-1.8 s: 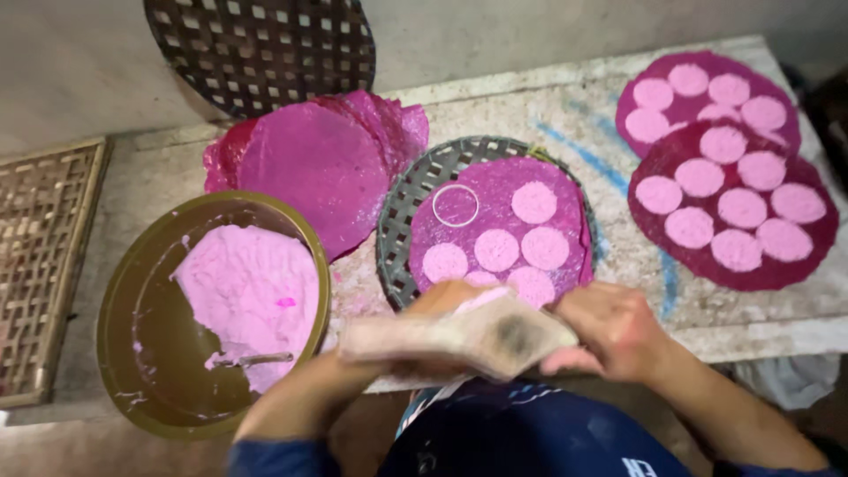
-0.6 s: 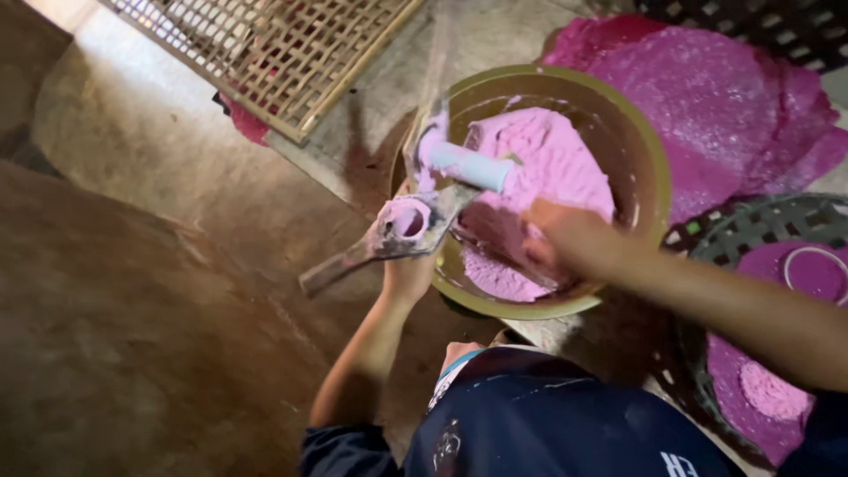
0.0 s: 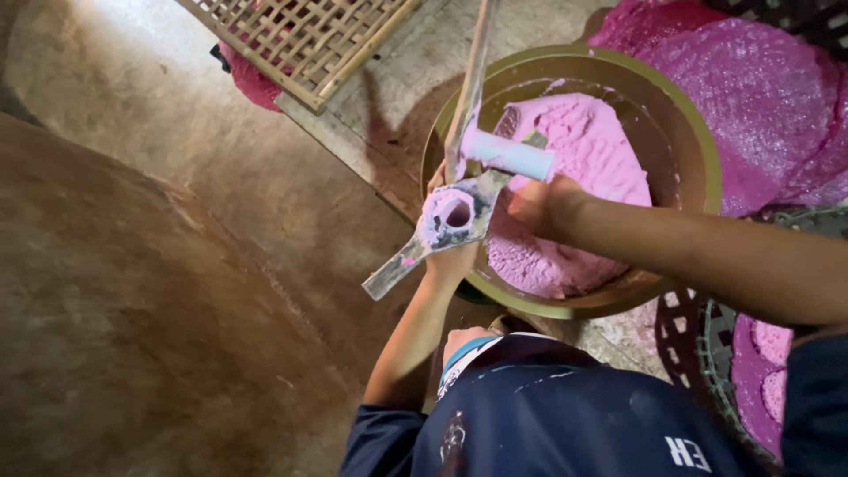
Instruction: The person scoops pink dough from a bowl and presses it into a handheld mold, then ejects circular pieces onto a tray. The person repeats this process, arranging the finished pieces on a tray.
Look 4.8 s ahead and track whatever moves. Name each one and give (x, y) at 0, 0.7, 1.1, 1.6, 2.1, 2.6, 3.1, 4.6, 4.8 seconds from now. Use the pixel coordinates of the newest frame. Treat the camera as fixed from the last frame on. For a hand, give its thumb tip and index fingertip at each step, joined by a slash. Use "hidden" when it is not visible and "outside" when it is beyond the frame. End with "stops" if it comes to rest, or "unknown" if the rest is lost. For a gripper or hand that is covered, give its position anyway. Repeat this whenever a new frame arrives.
wooden dough press with brass nozzle: (453, 209) (495, 192) (548, 213) (556, 205) (552, 198) (535, 189) (518, 199) (523, 158) (522, 153)
small wooden spatula: hidden (624, 234) (583, 220) (598, 213) (597, 206) (616, 203) (589, 220) (603, 193) (579, 197)
left hand: (482, 210)/(466, 191) (512, 196)/(506, 158) (567, 224)/(568, 181) (559, 222)/(560, 171) (565, 216)/(567, 197) (548, 203)/(547, 149) (527, 206)/(531, 160) (519, 145)/(512, 85) (516, 153)/(508, 81)
right hand: (527, 214)/(529, 209) (697, 253)/(670, 242) (629, 226)/(617, 216) (626, 234)/(625, 221) (656, 231)/(637, 211) (734, 246)/(703, 219) (731, 261)/(696, 235) (643, 208)/(622, 182) (657, 217)/(629, 188)

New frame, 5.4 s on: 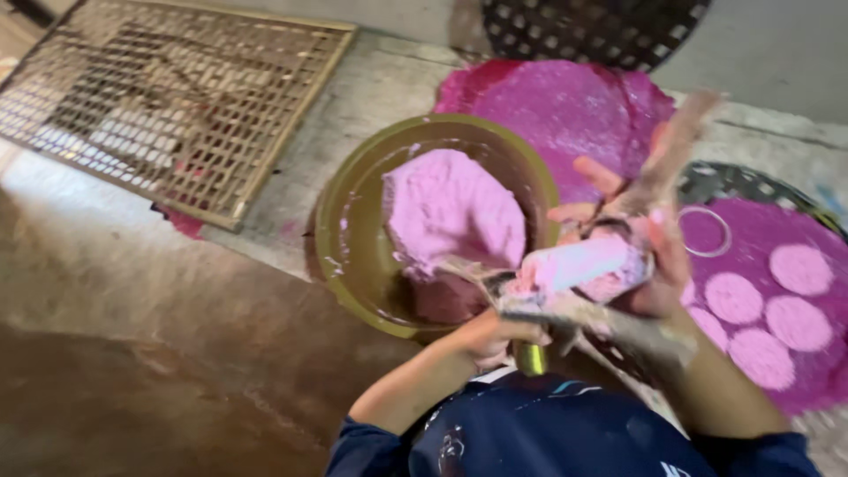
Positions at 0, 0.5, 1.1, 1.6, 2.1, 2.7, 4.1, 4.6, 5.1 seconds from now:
wooden dough press with brass nozzle: (590, 285) (682, 375) outside outside outside (758, 320) (714, 254) (736, 256) (722, 259)
white ring mold: (702, 232) (702, 232) (702, 232) (702, 232) (674, 283) (675, 295) stops
gray-green round woven tray: (735, 285) (735, 285) (757, 291) (736, 288) (752, 286) stops
left hand: (547, 339)/(567, 301) (675, 402)/(699, 368) (714, 238)/(668, 179) (639, 271)/(605, 234) (658, 322)/(678, 303) (678, 210)/(744, 198) (629, 166)/(649, 172) (647, 173)/(665, 179) (644, 167)/(678, 173)
right hand: (663, 220)/(628, 151) (740, 412)/(760, 365) outside/(835, 405) outside outside/(846, 382) (843, 370)/(743, 394) (755, 291)/(748, 332) (780, 288)/(773, 330) (764, 302)/(738, 298)

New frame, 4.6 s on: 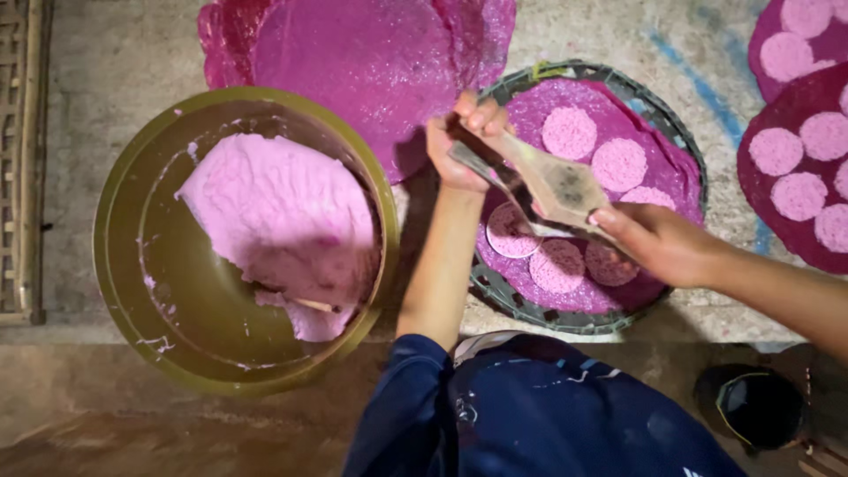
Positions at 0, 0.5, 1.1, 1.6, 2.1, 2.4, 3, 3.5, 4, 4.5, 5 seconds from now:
wooden dough press with brass nozzle: (554, 189) (543, 196) (740, 183) (630, 173) (533, 148) (553, 143) (546, 151) (549, 134) (682, 7) (656, 62) (678, 66)
white ring mold: (513, 232) (513, 232) (525, 203) (526, 177) (526, 177) (526, 177) (526, 177) (526, 177) (538, 171) (475, 249) (445, 300)
left hand: (441, 117)/(460, 119) (431, 116)/(470, 109) (528, 238)/(503, 152) (482, 99)/(542, 75) (404, 83)/(440, 100) (443, 89)/(464, 109) (446, 85)/(462, 103) (444, 77)/(460, 94) (546, 192)/(509, 124) (497, 272)/(468, 231) (456, 285)/(430, 262)
right hand: (598, 215)/(606, 247) (589, 231)/(572, 219) (797, 243)/(711, 218) (682, 203)/(642, 243) (574, 160)/(580, 183) (594, 156)/(612, 183) (588, 160)/(594, 186) (587, 153)/(600, 170) (690, 62)/(732, 58) (671, 95)/(704, 81) (663, 161)/(686, 142)

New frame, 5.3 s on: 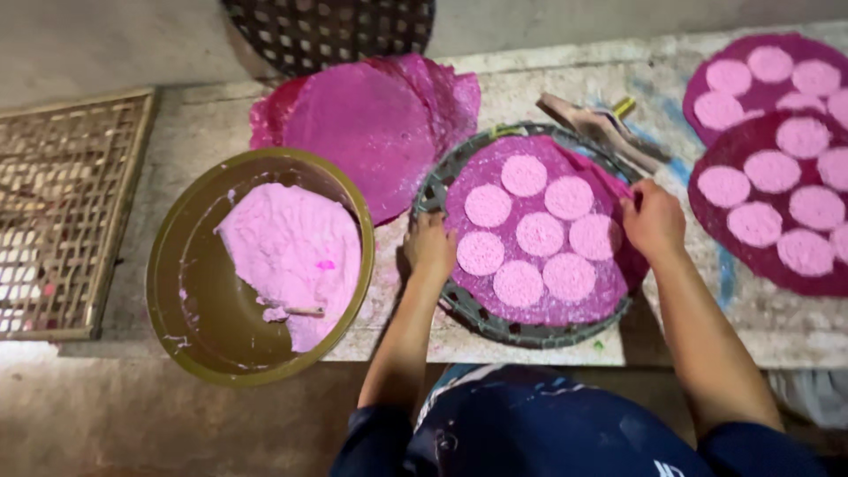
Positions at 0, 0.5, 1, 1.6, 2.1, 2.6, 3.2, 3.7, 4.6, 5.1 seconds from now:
wooden dough press with brass nozzle: (603, 130) (603, 130) (603, 130) (603, 130) (603, 130) (603, 130) (603, 130) (603, 130) (624, 122) (558, 185)
white ring mold: (413, 311) (419, 314) (425, 317) (425, 317) (425, 317) (412, 323) (445, 337) (485, 259) (508, 252) (496, 259)
pink mesh sheet with dough rounds: (541, 232) (572, 231) outside (805, 256) stops
bunch of plain pink mesh sheets: (358, 135) (358, 135) (358, 135) (358, 135) (373, 135) (332, 107) (562, 160) (561, 234) (552, 235) (552, 235)
left hand: (455, 233)/(440, 217) (481, 198)/(472, 198) (741, 212)/(731, 204) (525, 226)/(515, 215) (415, 323)/(388, 307) (402, 326)/(395, 321) (425, 334)/(428, 331) (458, 268)/(463, 259) (492, 241)/(481, 225) (538, 270)/(520, 229)
right hand: (623, 199)/(633, 193) (653, 189)/(660, 185) outside (767, 176)/(773, 164) (423, 110)/(430, 80) (373, 73)/(377, 55) (651, 93)/(676, 71) (640, 208)/(639, 204) (651, 162)/(659, 125) (625, 203)/(610, 191)

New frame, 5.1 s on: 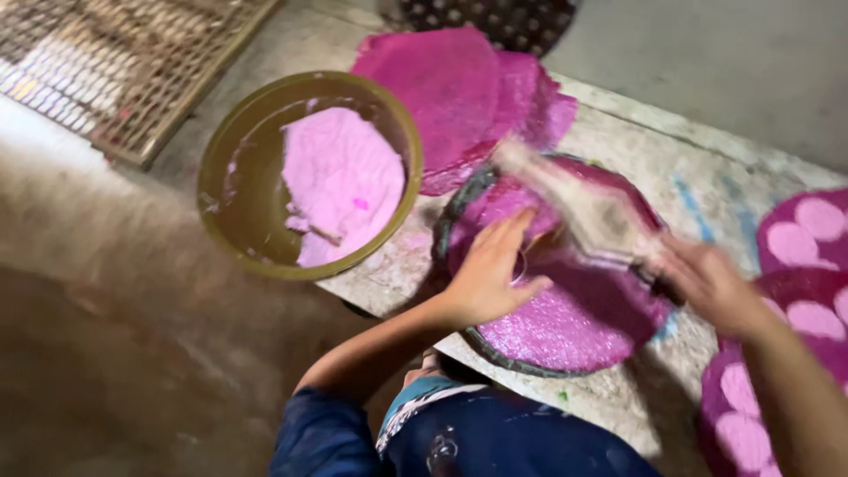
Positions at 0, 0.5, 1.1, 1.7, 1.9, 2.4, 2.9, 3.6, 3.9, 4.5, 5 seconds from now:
wooden dough press with brass nozzle: (596, 223) (413, 370) (275, 226) (235, 230) (236, 225) (238, 212) (280, 205) (293, 195) (258, 183) (290, 190) (243, 166)
small wooden spatula: (318, 231) (318, 231) (320, 225) (321, 219) (328, 224) (348, 238) (339, 189) (269, 184) (287, 158) (289, 170) (278, 151)
left hand: (538, 272)/(542, 225) (395, 355)/(422, 337) (237, 259)/(267, 246) (235, 218)/(214, 204) (238, 216)/(218, 203) (234, 200)/(214, 185) (271, 209)/(257, 169) (286, 206)/(277, 170) (258, 186)/(253, 164) (279, 194)/(276, 167) (247, 168)/(244, 155)
right hand: (651, 266)/(642, 251) (441, 353)/(463, 341) (327, 144)/(290, 135) (321, 230)/(317, 223) (331, 206)/(346, 197) (376, 237)/(351, 230) (351, 184)/(364, 188) (289, 185)/(286, 177) (338, 166)/(334, 156) (340, 163)/(336, 157) (317, 159)/(298, 141)

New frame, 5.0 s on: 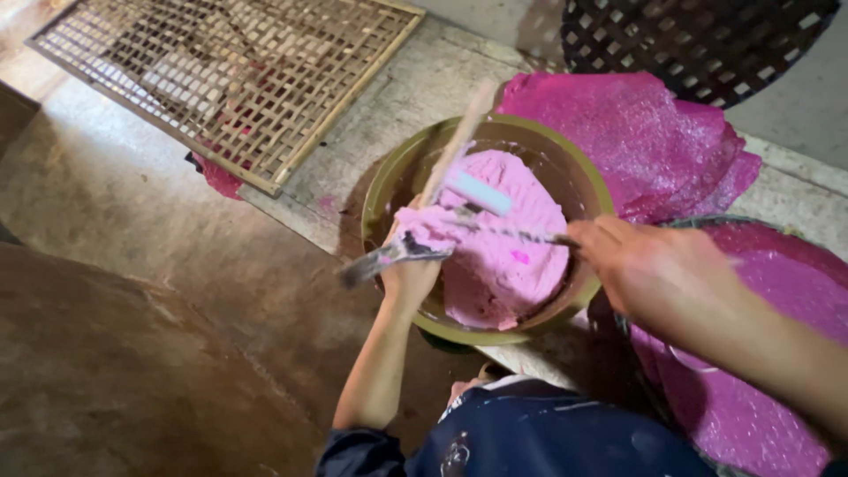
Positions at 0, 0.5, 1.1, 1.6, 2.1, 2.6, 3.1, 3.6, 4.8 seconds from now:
wooden dough press with brass nozzle: (427, 228) (437, 223) (406, 183) (713, 319) (803, 378) (796, 381) (739, 325) (742, 316) (741, 324)
small wooden spatula: (517, 235) (523, 258) (507, 269) (498, 271) (490, 272) stops
left hand: (455, 240)/(457, 227) (455, 230)/(449, 202) (436, 212)/(433, 194) (666, 355)/(672, 318) (794, 428)/(817, 396) (708, 259)/(813, 228) (633, 231)/(649, 240) (646, 225)/(661, 236) (659, 227)/(691, 235)
right hand: (598, 261)/(564, 234) (549, 282)/(531, 247) (550, 291)/(529, 259) outside outside outside/(796, 443) (787, 350)/(771, 412) (786, 343)/(787, 385) (790, 383)/(746, 366)

